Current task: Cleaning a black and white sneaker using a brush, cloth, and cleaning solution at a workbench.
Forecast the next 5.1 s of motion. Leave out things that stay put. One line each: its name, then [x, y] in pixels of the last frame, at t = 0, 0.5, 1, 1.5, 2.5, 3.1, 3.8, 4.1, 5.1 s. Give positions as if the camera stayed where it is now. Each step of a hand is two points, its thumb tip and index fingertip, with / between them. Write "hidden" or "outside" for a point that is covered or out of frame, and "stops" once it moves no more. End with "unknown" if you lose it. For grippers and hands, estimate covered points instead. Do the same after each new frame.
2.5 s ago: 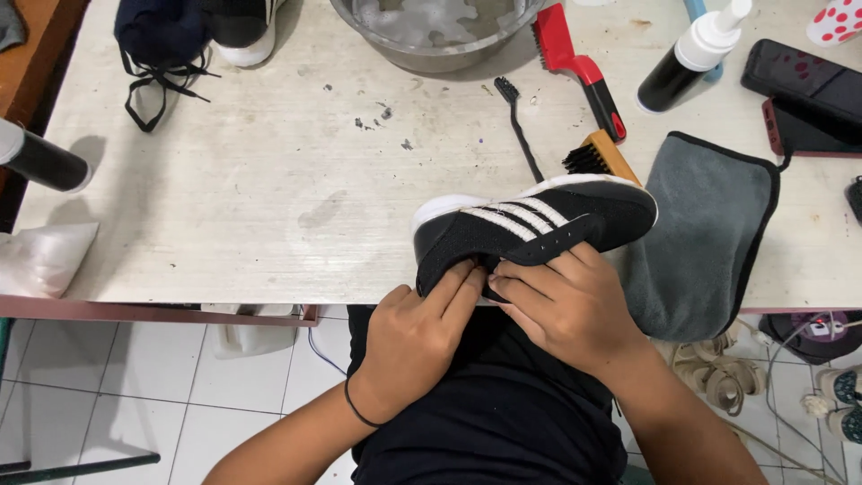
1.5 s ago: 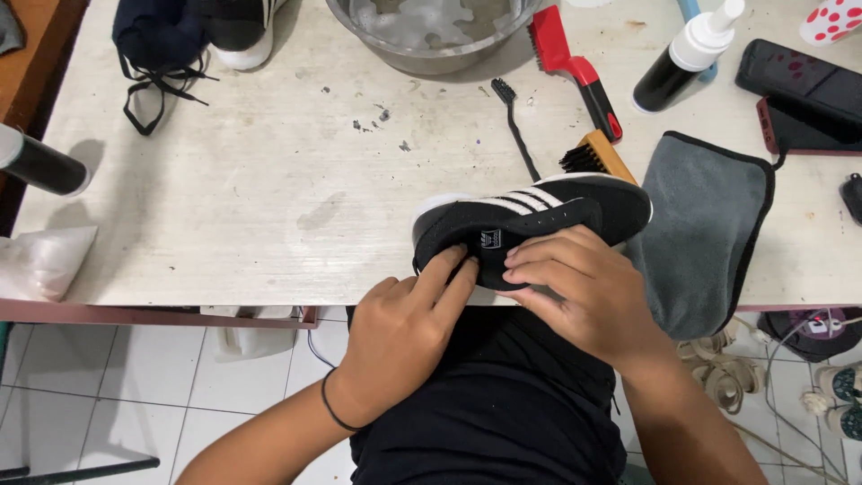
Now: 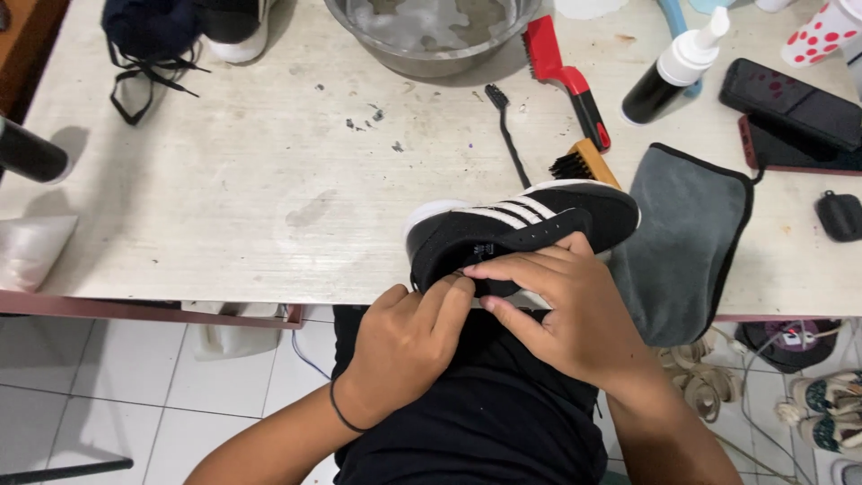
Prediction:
left hand: [455, 282]/[459, 284] [433, 267]/[444, 285] [428, 260]/[437, 289] [447, 258]/[456, 245] [455, 289]/[455, 290] [455, 280]/[456, 283] [451, 270]/[458, 267] [454, 274]/[459, 264] [439, 274]/[453, 273]
right hand: [487, 299]/[471, 276] [506, 280]/[453, 258] [483, 298]/[460, 249] [521, 248]/[473, 233] [488, 296]/[460, 269] [479, 290]/[465, 273] [474, 285]/[470, 271] [476, 286]/[470, 259] [482, 283]/[479, 277]

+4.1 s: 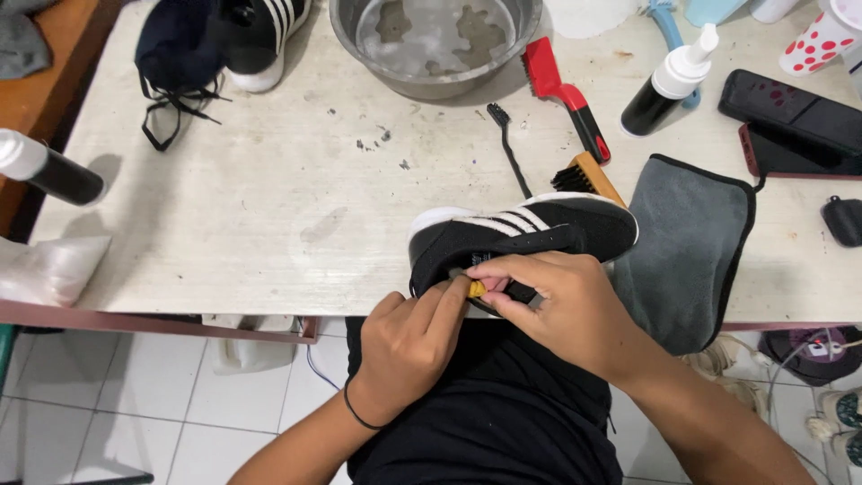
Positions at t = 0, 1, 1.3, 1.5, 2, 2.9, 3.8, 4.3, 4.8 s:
left hand: [458, 286]/[464, 276] [444, 285]/[457, 285] [452, 283]/[463, 272] [443, 289]/[458, 278] [440, 291]/[475, 267] [437, 293]/[456, 278] [443, 279]/[463, 268] [451, 282]/[451, 284] [450, 255]/[441, 270]
right hand: [481, 297]/[473, 271] [486, 294]/[483, 288] [472, 315]/[470, 280] [470, 323]/[480, 287] [487, 284]/[501, 297] [478, 304]/[477, 290] [464, 287]/[476, 276] [488, 291]/[489, 285] [494, 289]/[486, 285]

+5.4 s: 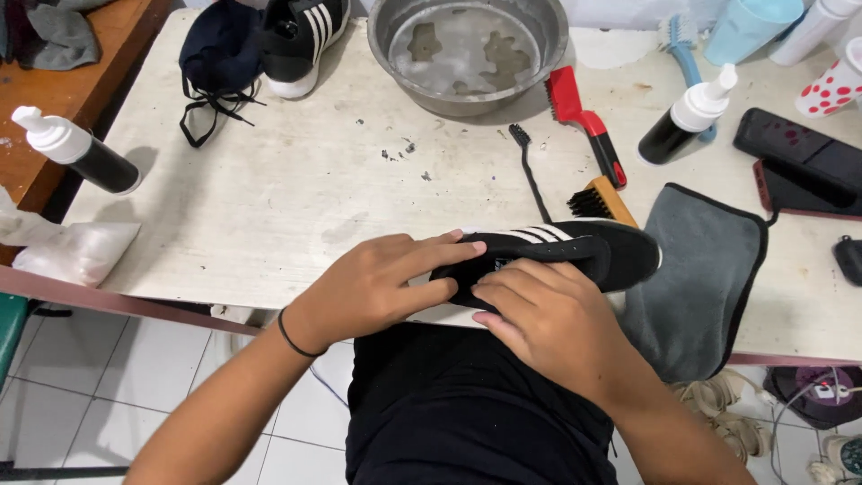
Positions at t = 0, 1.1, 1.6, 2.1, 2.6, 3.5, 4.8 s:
black sneaker with white stripes: [545, 260] [528, 263] [533, 261] [535, 264] [530, 257] [531, 257] [549, 240]
left hand: [449, 281]/[442, 289] [466, 304]/[453, 255] [473, 294]/[452, 254] [465, 302]/[452, 261] [463, 293]/[449, 271] [467, 289]/[461, 276] [475, 281]/[475, 272]
right hand: [474, 312]/[473, 290] [470, 315]/[474, 283] [465, 293]/[455, 279] [460, 311]/[457, 283] [474, 314]/[464, 294] [499, 297]/[489, 292] [524, 259]/[515, 268]

